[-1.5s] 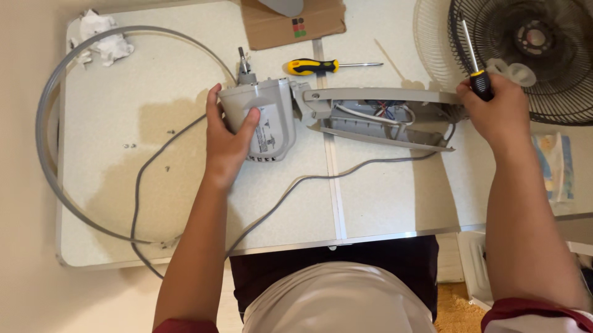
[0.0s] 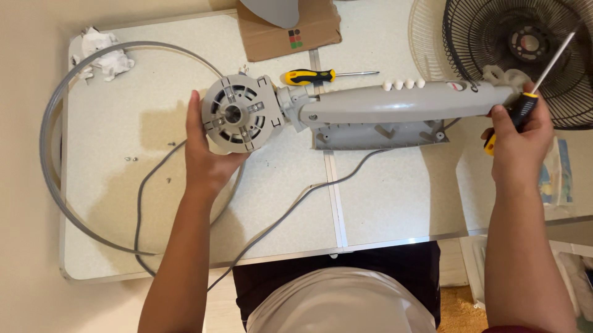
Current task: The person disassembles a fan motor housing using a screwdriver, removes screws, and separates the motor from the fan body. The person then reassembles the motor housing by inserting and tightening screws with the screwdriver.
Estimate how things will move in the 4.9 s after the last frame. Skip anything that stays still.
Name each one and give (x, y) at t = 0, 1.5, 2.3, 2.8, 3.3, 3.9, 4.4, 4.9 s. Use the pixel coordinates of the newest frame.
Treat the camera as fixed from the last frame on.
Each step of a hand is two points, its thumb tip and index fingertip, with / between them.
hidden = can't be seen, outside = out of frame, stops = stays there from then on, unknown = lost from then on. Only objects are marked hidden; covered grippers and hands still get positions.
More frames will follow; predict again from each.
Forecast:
gray fan body with motor housing: (269, 111) (279, 150) (273, 141) (266, 122) (267, 127) (269, 126) stops
large yellow and black screwdriver: (528, 98) (529, 128) (528, 118) (503, 100) (496, 102) (482, 106) (475, 112) (479, 113)
left hand: (255, 151)/(195, 93) (262, 184)/(221, 150) (253, 184)/(219, 116) (244, 148)/(203, 92) (237, 118)/(220, 103) (241, 107)/(227, 107) (246, 107)/(226, 103) (249, 122)/(222, 99)
right hand: (495, 108)/(521, 85) (495, 139)/(525, 120) (498, 123)/(519, 105) (484, 111)/(493, 99) (479, 109)/(485, 97) (469, 114)/(476, 105) (463, 120)/(469, 111) (464, 122)/(472, 111)

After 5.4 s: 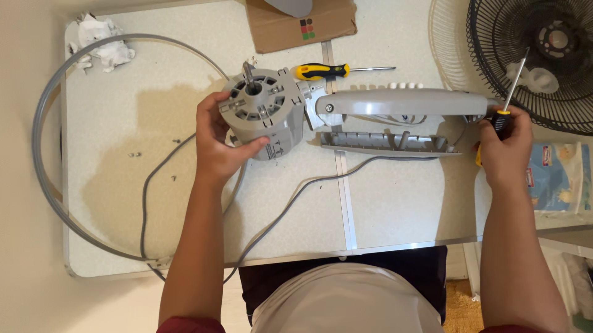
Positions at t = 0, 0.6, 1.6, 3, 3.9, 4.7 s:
gray fan body with motor housing: (287, 111) (291, 124) (291, 128) (288, 128) (274, 133) (274, 132)
large yellow and black screwdriver: (502, 117) (496, 122) (384, 136) (313, 116) (243, 142) (244, 138)
left hand: (267, 142)/(227, 95) (274, 165)/(237, 112) (284, 170)/(228, 114) (286, 171)/(240, 124) stops
right hand: (483, 122)/(495, 110) (478, 127)/(489, 115) (388, 158)/(405, 129) (309, 129)/(345, 65) (251, 160)/(237, 90) (252, 154)/(230, 88)

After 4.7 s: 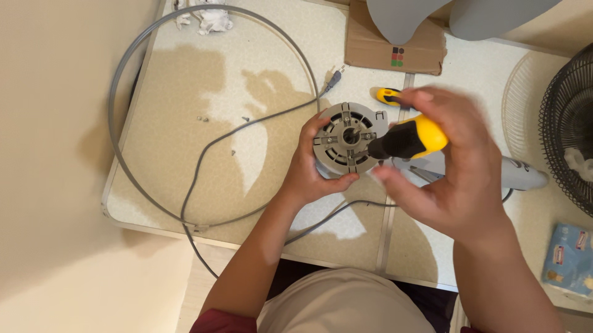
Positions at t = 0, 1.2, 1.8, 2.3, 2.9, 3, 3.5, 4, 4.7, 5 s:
large yellow and black screwdriver: (397, 142) (405, 129) (407, 124) (408, 124) (407, 113) (408, 121) (415, 120) (411, 125) (414, 130) (419, 126)
right hand: (383, 157)/(424, 94) (410, 142)/(439, 93) (398, 134)/(440, 75) (405, 130)/(439, 73) (415, 126)/(446, 66) (418, 129)/(441, 67) (422, 118)/(443, 67) (419, 132)/(437, 76) (407, 140)/(450, 84) (416, 136)/(455, 81)

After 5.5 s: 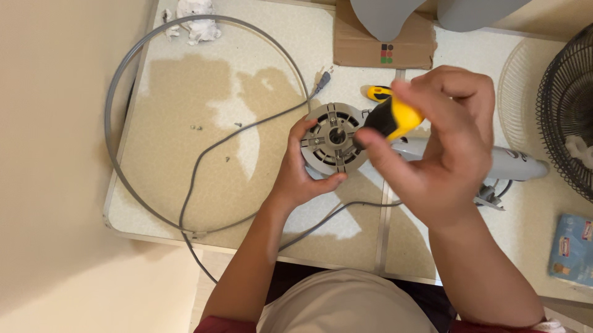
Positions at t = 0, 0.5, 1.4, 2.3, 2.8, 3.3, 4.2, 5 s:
left hand: (344, 177)/(313, 120) (344, 178)/(313, 120) (344, 177)/(313, 120) (343, 175)/(312, 119) (343, 177)/(322, 129) (344, 174)/(332, 151) (339, 163)/(337, 152) (336, 165)/(335, 154)
right hand: (369, 136)/(406, 79) (385, 129)/(419, 72) (387, 128)/(414, 74) (396, 135)/(438, 77) (386, 132)/(432, 79) (405, 130)/(435, 72) (380, 131)/(420, 80) (382, 131)/(423, 76)

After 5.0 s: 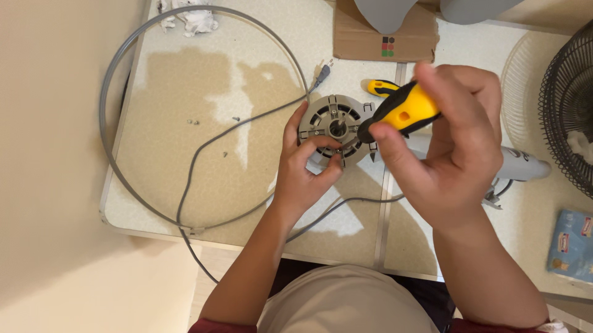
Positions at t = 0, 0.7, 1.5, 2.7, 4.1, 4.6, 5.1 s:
large yellow and black screwdriver: (395, 113) (393, 113) (395, 110) (395, 116) (387, 118) (385, 109) (384, 121)
left hand: (337, 160)/(336, 148) (336, 158)/(335, 147) (337, 158)/(327, 142) (340, 160)/(326, 143) (341, 161)/(314, 130) (340, 161)/(315, 132) (339, 160)/(322, 137)
right hand: (386, 126)/(431, 68) (388, 125)/(424, 69) (397, 123)/(439, 64) (394, 124)/(434, 64) (378, 130)/(423, 57) (384, 126)/(418, 62) (373, 131)/(412, 71)

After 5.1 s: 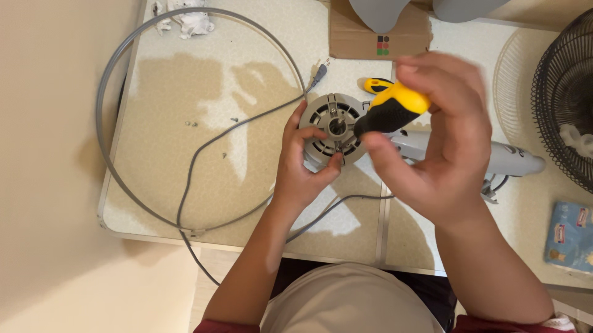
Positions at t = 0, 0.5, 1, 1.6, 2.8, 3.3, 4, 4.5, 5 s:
large yellow and black screwdriver: (385, 115) (388, 106) (386, 102) (381, 109) (384, 102) (382, 108) (384, 105) (388, 117) (377, 112)
left hand: (338, 157)/(321, 135) (340, 159)/(329, 143) (340, 159)/(331, 144) (340, 158)/(335, 145) (340, 159)/(332, 145) (340, 159)/(338, 145) (341, 158)/(336, 145) (340, 161)/(319, 138) (339, 162)/(316, 134)
right hand: (373, 125)/(411, 64) (378, 120)/(418, 64) (381, 124)/(413, 60) (372, 125)/(407, 61) (377, 117)/(421, 61) (388, 122)/(411, 67) (391, 111)/(417, 55) (384, 125)/(431, 68) (366, 128)/(425, 66)

